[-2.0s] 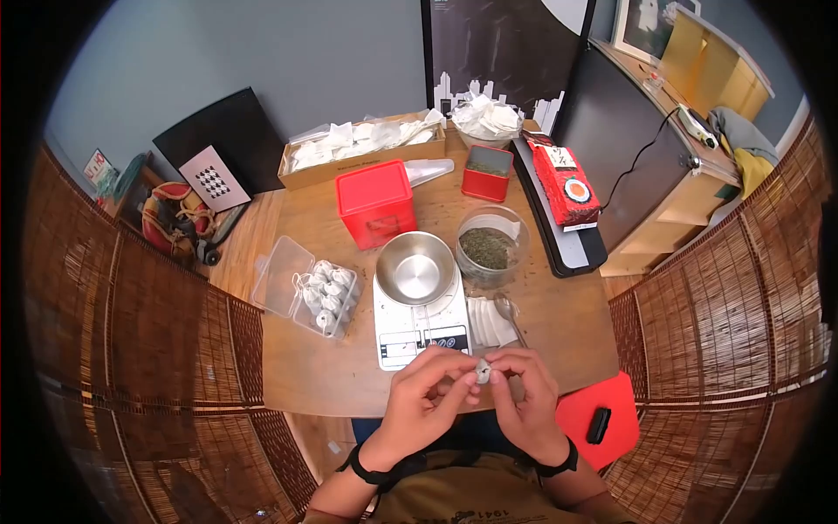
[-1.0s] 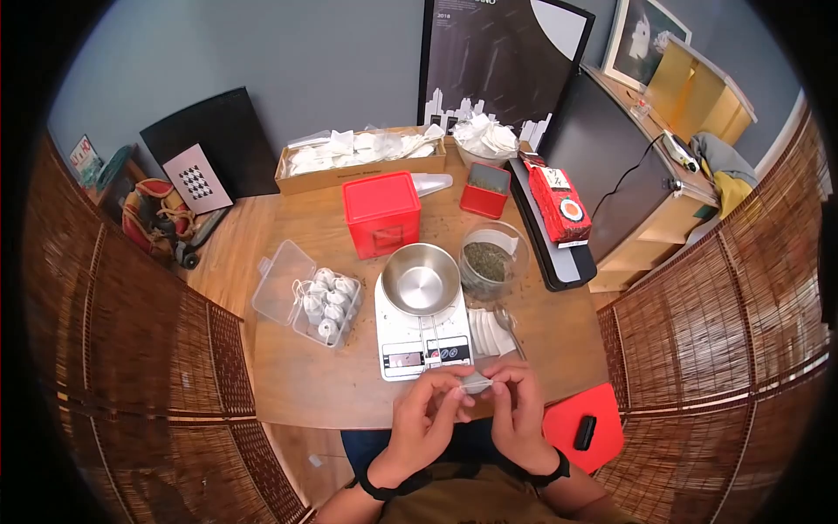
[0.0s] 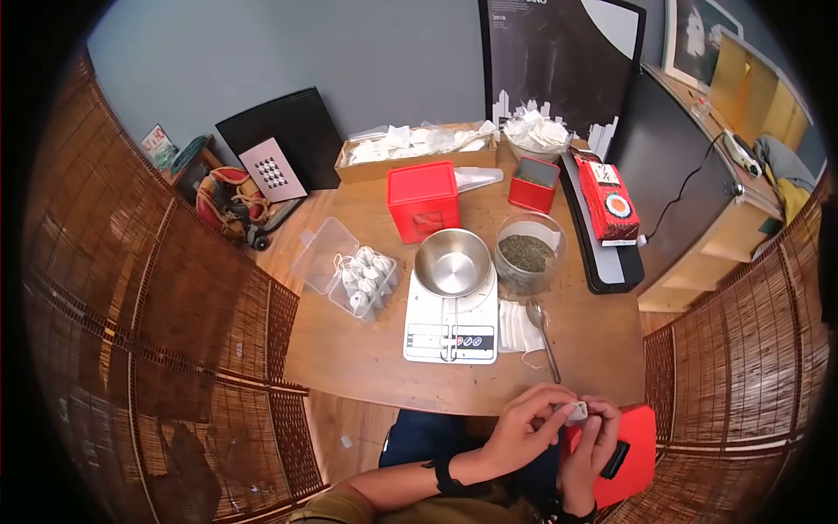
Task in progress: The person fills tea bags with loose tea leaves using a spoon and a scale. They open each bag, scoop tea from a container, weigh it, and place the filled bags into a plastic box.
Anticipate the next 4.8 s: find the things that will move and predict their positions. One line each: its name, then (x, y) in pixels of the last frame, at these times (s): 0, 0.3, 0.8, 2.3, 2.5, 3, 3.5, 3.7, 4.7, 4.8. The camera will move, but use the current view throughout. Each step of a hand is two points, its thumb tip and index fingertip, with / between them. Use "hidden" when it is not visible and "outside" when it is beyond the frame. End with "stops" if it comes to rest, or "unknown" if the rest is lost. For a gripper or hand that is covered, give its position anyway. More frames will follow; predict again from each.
white drawstring tea bag: (576, 411) (588, 427) (527, 430) (570, 244) (560, 236) (550, 225) (554, 226) (550, 227) (537, 244) (537, 243)
left hand: (564, 413)/(573, 401) (578, 430)/(587, 415) (505, 430)/(514, 416) (392, 346)/(381, 333) (395, 346)/(384, 334) (400, 347)/(388, 335) (401, 348)/(388, 337) (401, 349)/(388, 338) (406, 353)/(398, 343) (406, 353)/(397, 343)
right hand: (591, 417)/(589, 408) (597, 428)/(595, 427) (543, 429)/(545, 427) (573, 253)/(577, 235) (563, 237)/(577, 215) (560, 226)/(568, 219) (564, 228)/(572, 220) (559, 230)/(566, 224) (552, 245)/(555, 241) (549, 245)/(552, 240)

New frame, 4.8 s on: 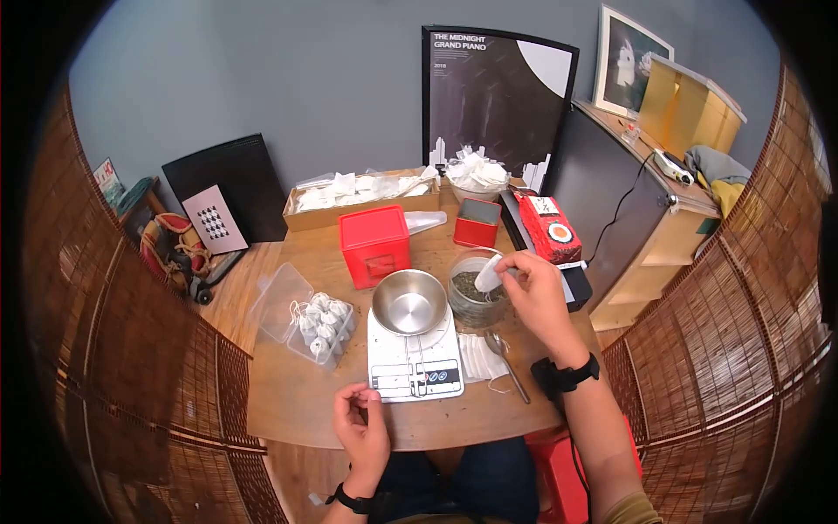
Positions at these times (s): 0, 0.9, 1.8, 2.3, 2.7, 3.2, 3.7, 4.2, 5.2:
white drawstring tea bag: (490, 274) (492, 262) (496, 268) (512, 270) (494, 358) (508, 358) stops
metal spoon: (507, 363) (507, 363) (507, 363) (507, 363) (507, 363) (520, 353) (522, 354) (579, 313) (414, 320)
left hand: (375, 394)/(365, 385) (377, 395)/(368, 389) (377, 394)/(371, 390) (377, 395)/(374, 391) (380, 395)/(376, 393) (379, 396)/(376, 394) (379, 398)/(376, 395) (380, 397)/(376, 395) (386, 402)/(382, 397)
right hand: (502, 273)/(505, 269) (506, 261)/(508, 256) (512, 272)/(512, 265) (531, 277)/(529, 270) (516, 364)/(516, 351) (527, 387)/(535, 379) (538, 377)/(542, 377) (590, 357)/(592, 355) (499, 378)/(503, 358)

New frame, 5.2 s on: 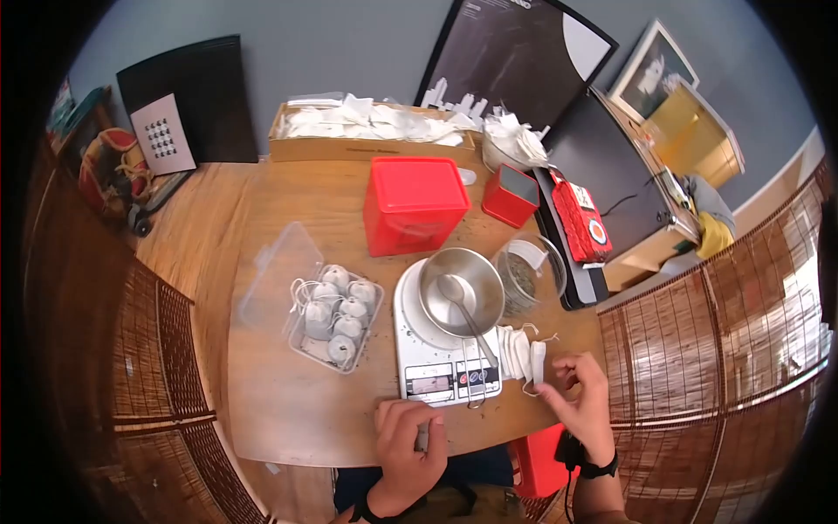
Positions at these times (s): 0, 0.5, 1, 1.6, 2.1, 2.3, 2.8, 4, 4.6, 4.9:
white drawstring tea bag: (340, 350) (340, 350) (349, 348) (495, 427) (501, 414) (501, 414) (500, 418) (511, 416) (514, 394) (582, 261)
left hand: (438, 417)/(437, 414) (414, 399)/(409, 391) (348, 356)/(345, 347) (491, 437)/(492, 431) (496, 417)/(501, 413) (495, 418)/(498, 414) (492, 421)/(494, 417) (507, 428)/(508, 421) (509, 438)/(494, 401) (441, 407)/(422, 382)
right hand: (547, 383)/(557, 365) (555, 375)/(554, 365) (565, 383)/(567, 376) (515, 428)/(526, 419) (514, 416)/(519, 407) (513, 415)/(518, 407) (510, 416)/(513, 409) (520, 427)/(529, 413) (523, 415)/(529, 385) (589, 276)/(599, 252)

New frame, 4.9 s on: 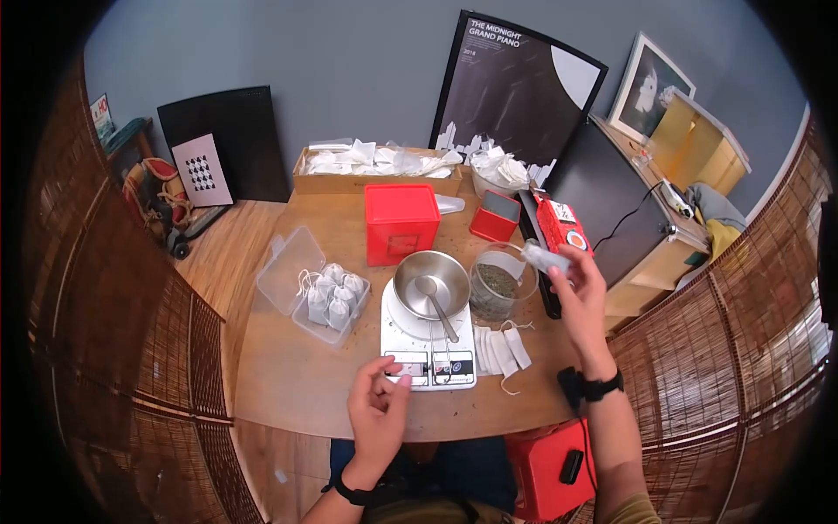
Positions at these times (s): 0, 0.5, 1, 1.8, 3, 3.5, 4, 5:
white drawstring tea bag: (546, 259) (522, 256) (515, 256) (515, 263) (518, 259) (519, 262) (517, 268) (520, 345)
right hand: (550, 271)/(560, 249) (530, 255)/(538, 243) (527, 253)/(533, 246) (524, 251)/(522, 247) (530, 251)/(529, 246) (535, 251)/(535, 249) (533, 258)/(533, 259) (538, 356)/(536, 349)

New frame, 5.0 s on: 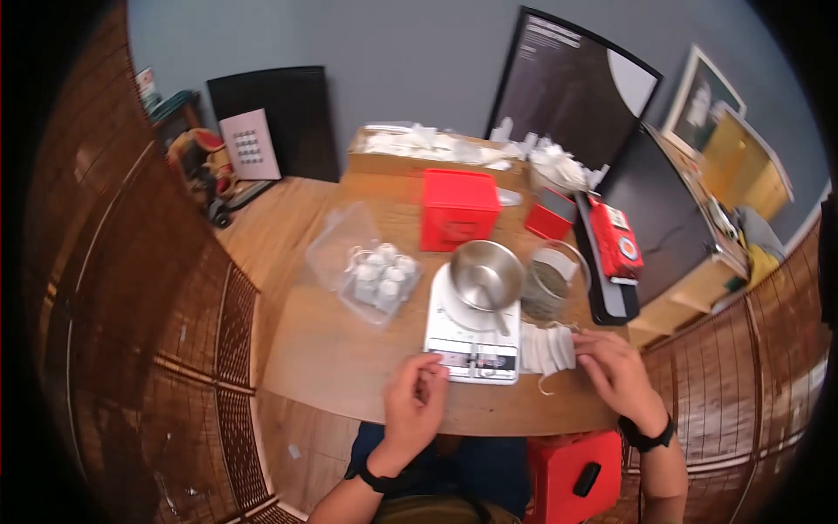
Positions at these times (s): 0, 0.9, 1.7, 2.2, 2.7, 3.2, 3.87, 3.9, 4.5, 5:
white drawstring tea bag: (388, 295) (406, 271) (536, 275) (522, 269) (509, 271) (501, 272) (512, 268) (512, 268) (513, 275) (519, 276)
left hand: (443, 372)/(438, 360) (440, 376)/(437, 363) (509, 289)/(510, 272) (519, 270)/(522, 257) (502, 267)/(501, 259) (496, 268)/(500, 256) (510, 267)/(512, 252) (512, 268)/(513, 251) (507, 270)/(511, 262) (509, 271)/(514, 264)
right hand: (583, 359)/(581, 352) (426, 267)/(430, 260) (565, 272)/(567, 265) (549, 270)/(553, 257) (531, 266)/(535, 257) (522, 275)/(529, 267) (526, 273)/(531, 268) (527, 273)/(531, 268) (522, 277)/(524, 269) (529, 279)/(533, 270)

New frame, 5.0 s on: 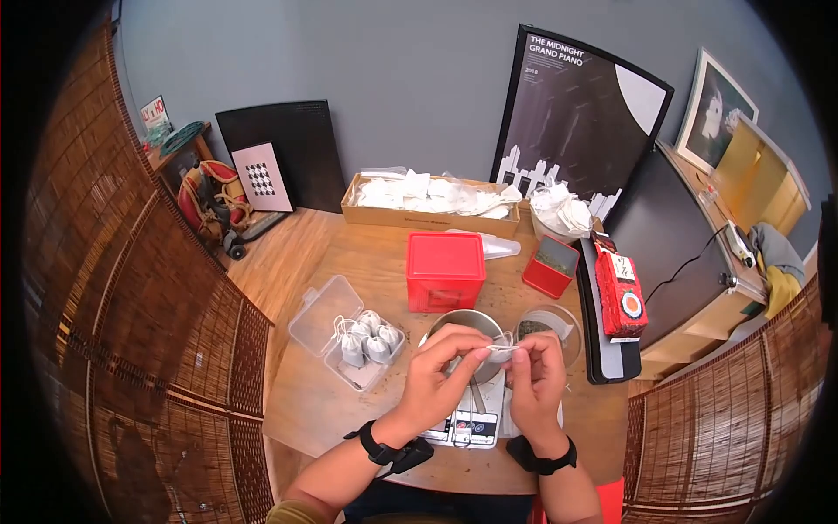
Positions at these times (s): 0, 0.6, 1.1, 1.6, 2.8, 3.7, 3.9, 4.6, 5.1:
white drawstring tea bag: (499, 352) (496, 343) (578, 319) (572, 335) (557, 337) (567, 333) (567, 335) stops
left hand: (483, 353)/(489, 346) (479, 358)/(478, 326) (463, 339)/(457, 308) (440, 325)/(436, 310) (415, 366)/(419, 360) (417, 371)/(421, 363) (416, 371)/(420, 363) (422, 377)/(429, 367) (435, 381)/(437, 366)
right hand: (507, 357)/(512, 348) (501, 362)/(513, 332) (590, 329)/(603, 317) (589, 339)/(598, 325) (569, 339)/(576, 330) (576, 331)/(583, 329) (585, 328)/(590, 324) (580, 338)/(581, 331) (587, 338)/(588, 329)

